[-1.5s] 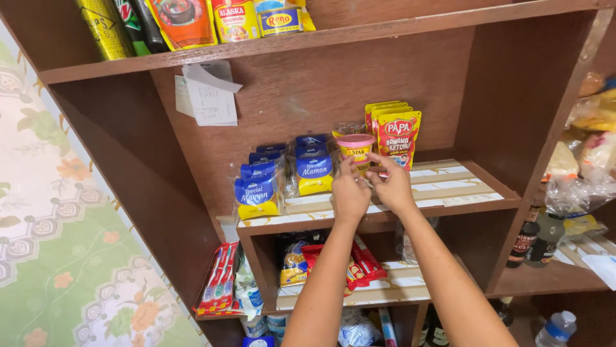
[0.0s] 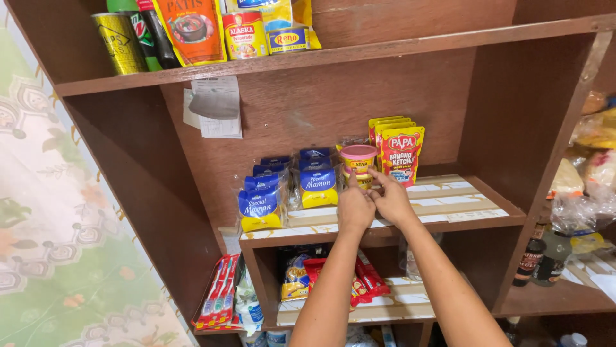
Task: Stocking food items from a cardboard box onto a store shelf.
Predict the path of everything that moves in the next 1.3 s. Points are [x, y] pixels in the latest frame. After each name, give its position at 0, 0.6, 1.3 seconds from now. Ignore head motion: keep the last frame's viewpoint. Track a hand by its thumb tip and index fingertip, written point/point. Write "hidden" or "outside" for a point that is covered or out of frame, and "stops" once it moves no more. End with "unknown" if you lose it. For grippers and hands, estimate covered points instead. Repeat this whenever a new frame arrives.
left hand: [370, 192]/[352, 169] [388, 207]/[390, 191] outside
right hand: [369, 191]/[369, 168] [402, 206]/[405, 192] outside

